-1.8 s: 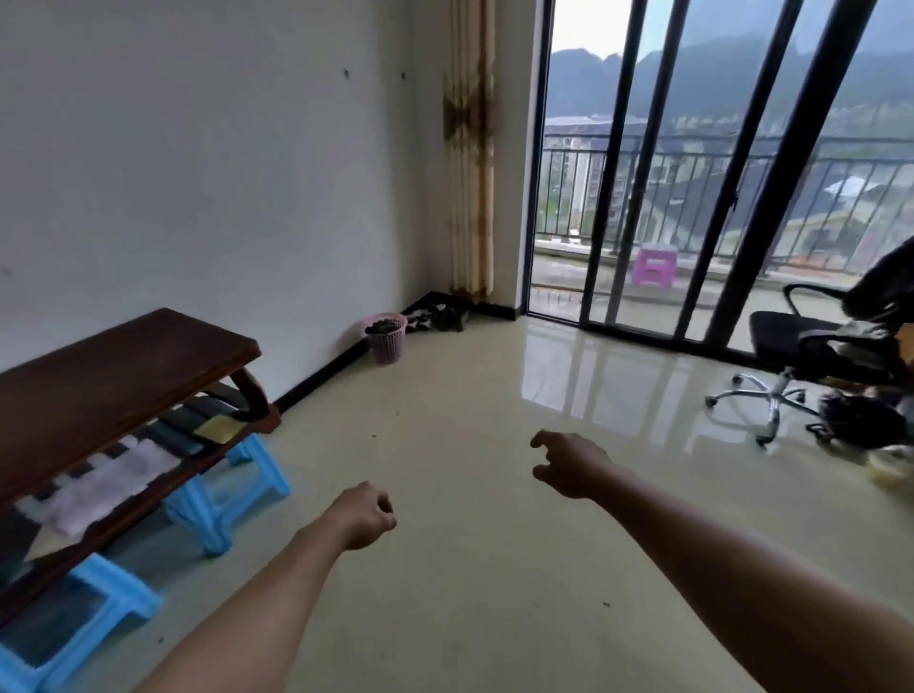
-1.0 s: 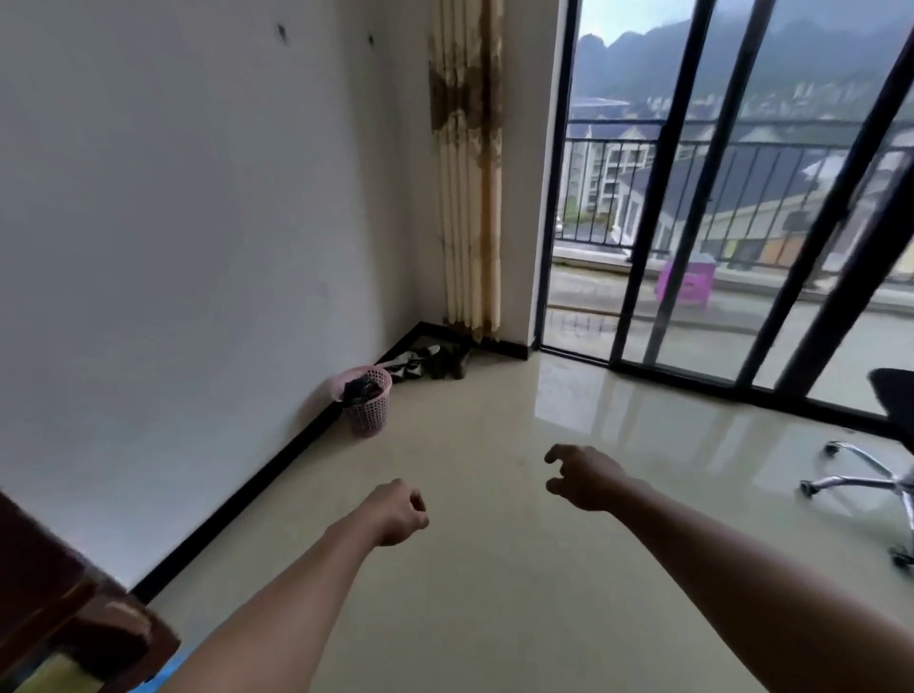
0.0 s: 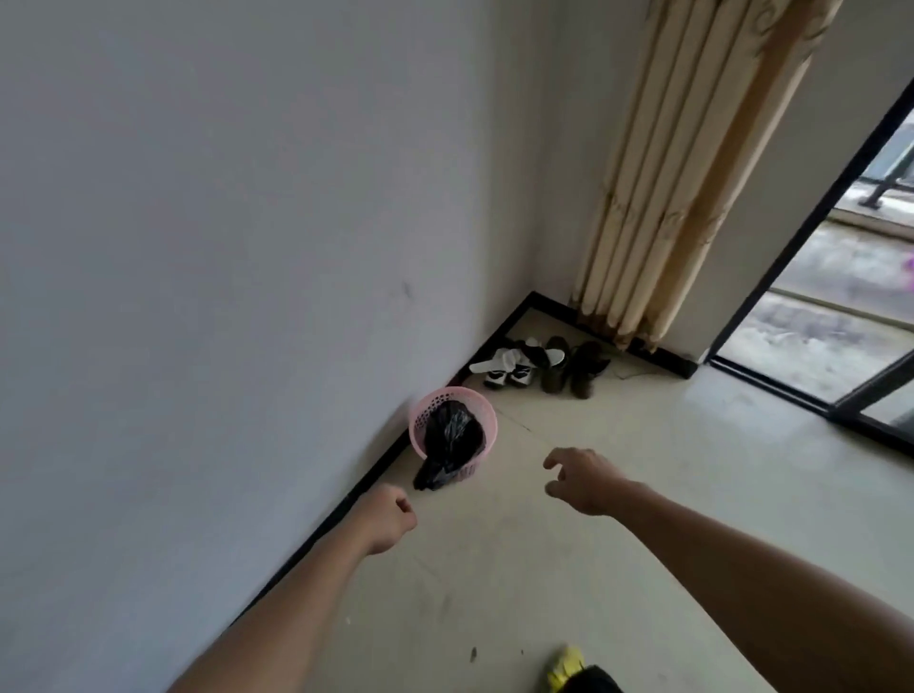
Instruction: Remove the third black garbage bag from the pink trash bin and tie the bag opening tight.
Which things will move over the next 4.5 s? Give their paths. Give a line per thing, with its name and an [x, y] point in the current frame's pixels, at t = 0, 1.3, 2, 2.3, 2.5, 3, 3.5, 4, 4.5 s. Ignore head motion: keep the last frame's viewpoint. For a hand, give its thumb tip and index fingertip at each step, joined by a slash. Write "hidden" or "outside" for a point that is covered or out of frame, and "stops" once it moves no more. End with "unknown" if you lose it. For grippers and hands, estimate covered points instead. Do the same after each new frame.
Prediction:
black garbage bag: [451, 439] [454, 441] [452, 399] [449, 392] [446, 410] [455, 506] [514, 547] [535, 551] [540, 540]
left hand: [411, 517]/[411, 523] [430, 470]/[429, 469] [427, 388]/[427, 387] [426, 369]/[420, 374] [426, 378]/[417, 386] [419, 451]/[414, 466] [474, 556]/[477, 573] [502, 532]/[507, 505] [518, 534]/[514, 534]
right hand: [547, 489]/[546, 469] [461, 464]/[465, 470] [478, 396]/[477, 401] [482, 396]/[485, 393] [478, 423]/[477, 414] [515, 480]/[502, 476] [558, 527]/[541, 524] [574, 519]/[562, 516] [580, 486]/[577, 491]

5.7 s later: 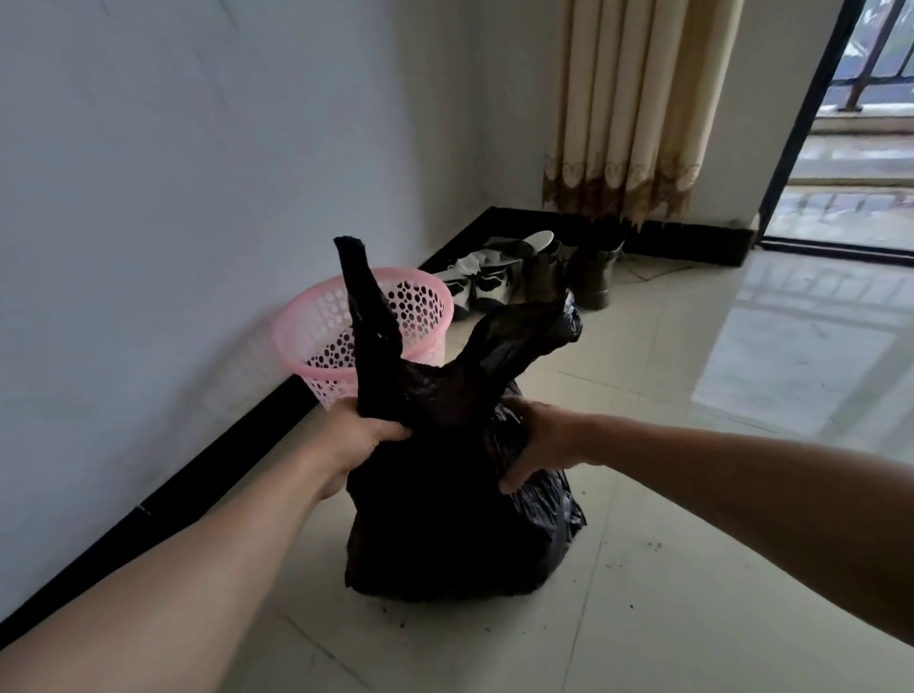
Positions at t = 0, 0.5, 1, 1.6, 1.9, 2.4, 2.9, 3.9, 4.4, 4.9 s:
black garbage bag: [454, 486] [437, 473] [482, 484] [519, 425] [535, 455] [522, 446] [583, 558] [555, 527] [564, 503] [546, 516]
left hand: [410, 436]/[409, 416] [370, 399]/[368, 393] [414, 371]/[431, 376] [408, 330]/[440, 331] [418, 317]/[455, 319] [461, 341]/[472, 355] [530, 426]/[533, 448] [499, 425]/[516, 422] [547, 416]/[541, 433] [489, 435]/[500, 437]
right hand: [494, 491]/[499, 399] [503, 433]/[494, 420] [513, 387]/[513, 391] [569, 306]/[540, 315] [573, 290]/[530, 293] [596, 306]/[591, 315] [599, 410]/[603, 414] [554, 409]/[545, 433] [588, 379]/[585, 374] [558, 392]/[562, 398]

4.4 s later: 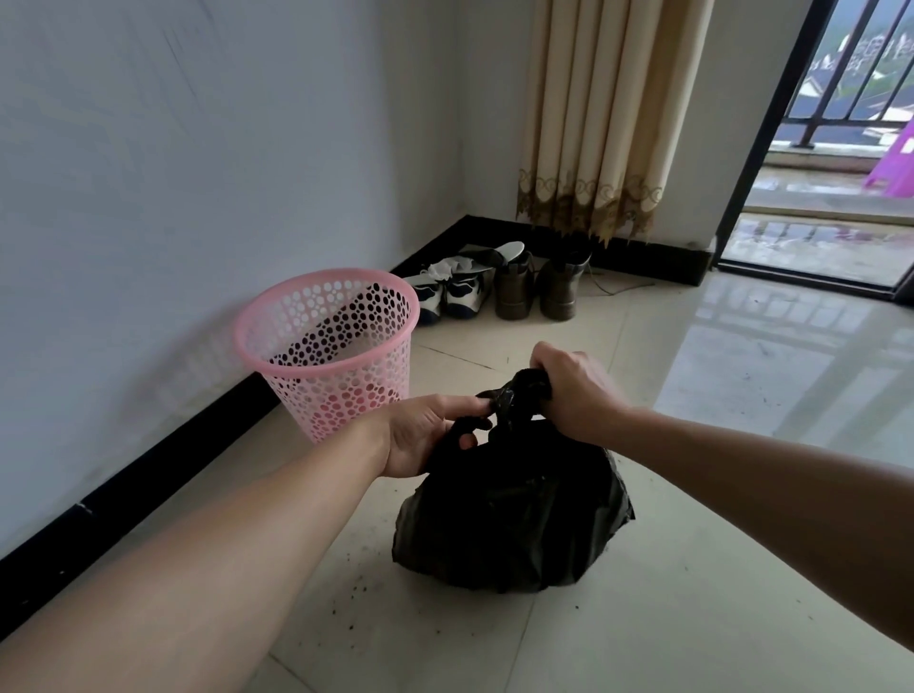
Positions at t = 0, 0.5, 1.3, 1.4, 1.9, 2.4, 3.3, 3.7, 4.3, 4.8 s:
black garbage bag: [511, 503] [495, 516] [498, 523] [490, 525] [496, 526] [487, 514] [491, 505] [503, 515] [496, 505] [502, 529]
left hand: [498, 418]/[493, 435] [445, 436]/[456, 438] [460, 453]/[463, 449] [444, 440]/[448, 439] [446, 464]/[445, 461] [419, 366]/[418, 358] [332, 456]/[333, 447] [419, 460]/[409, 434] [441, 462]/[437, 481] [423, 443]/[426, 439]
right hand: [541, 384]/[539, 379] [513, 396]/[516, 402] [516, 382]/[513, 402] [504, 411]/[499, 427] [515, 411]/[520, 421] [494, 366]/[467, 369] [656, 374]/[666, 402] [605, 385]/[611, 353] [526, 367]/[515, 393] [512, 405]/[527, 426]

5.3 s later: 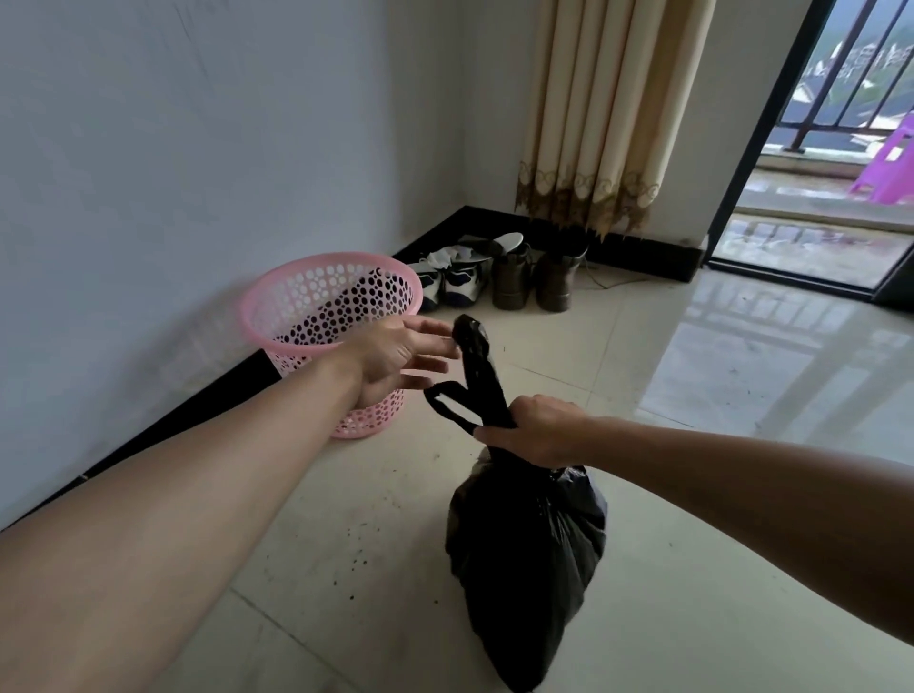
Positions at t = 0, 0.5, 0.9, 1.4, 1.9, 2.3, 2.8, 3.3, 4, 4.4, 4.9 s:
black garbage bag: [524, 550] [501, 540] [498, 546] [469, 516] [456, 492] [455, 483] [479, 542] [481, 546] [477, 545] [470, 531] [478, 525]
left hand: [457, 353]/[459, 342] [429, 399]/[434, 397] [408, 391]/[413, 390] [436, 487]/[449, 441] [462, 422]/[461, 419] [479, 415]/[479, 409] [480, 448]/[483, 456] [498, 445]/[507, 446] [474, 438]/[476, 442] [427, 434]/[425, 439] [396, 445]/[397, 449]
right hand: [470, 428]/[514, 446] [506, 392]/[510, 427] [502, 419]/[498, 446] [487, 393]/[481, 410] [491, 380]/[490, 389] [518, 350]/[524, 354] [522, 437]/[540, 442] [521, 436]/[533, 436] [522, 429]/[520, 433] [542, 417]/[544, 421] [537, 351]/[535, 351]

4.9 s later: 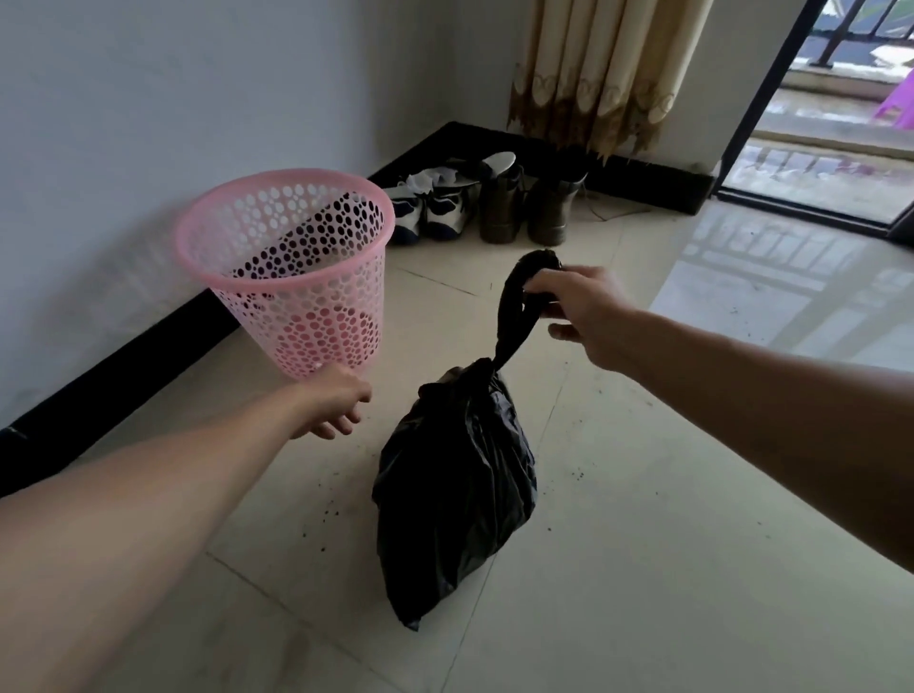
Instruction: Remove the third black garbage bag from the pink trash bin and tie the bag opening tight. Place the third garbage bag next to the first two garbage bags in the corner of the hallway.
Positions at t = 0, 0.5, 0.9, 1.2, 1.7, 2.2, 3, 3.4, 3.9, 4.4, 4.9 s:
black garbage bag: [453, 486] [448, 450] [557, 384] hidden hidden hidden hidden hidden hidden hidden hidden
left hand: [365, 395]/[367, 400] [335, 563]/[337, 564] outside unknown
right hand: [526, 289]/[524, 290] [507, 418]/[516, 421] [760, 483]/[769, 503] unknown

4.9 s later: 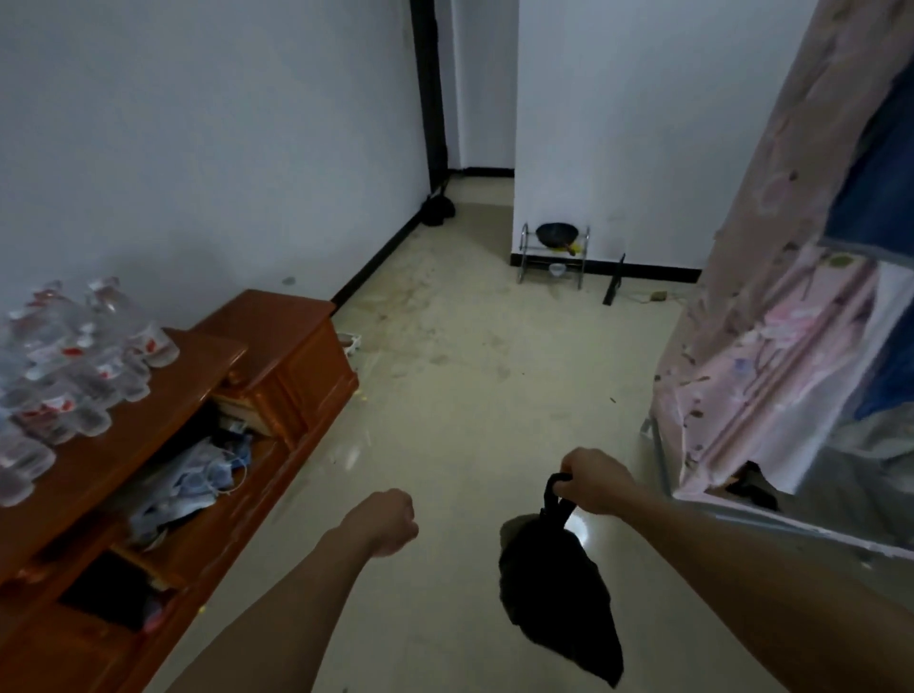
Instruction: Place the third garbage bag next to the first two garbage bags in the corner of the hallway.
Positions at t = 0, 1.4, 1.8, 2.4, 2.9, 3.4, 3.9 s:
black garbage bag: [558, 592] [460, 206] [446, 180] [445, 158] [433, 148] [420, 152] [418, 185]
left hand: [414, 524]/[410, 517] [407, 195]/[404, 199] [403, 172]/[400, 176] [412, 149]/[411, 153] [408, 147]/[408, 151] [404, 147]/[403, 150] [409, 176]/[409, 179]
right hand: [557, 489]/[570, 492] [460, 189]/[465, 191] [454, 164]/[458, 163] [445, 149]/[448, 150] [437, 145]/[440, 139] [423, 152]/[425, 147] [422, 185]/[424, 186]

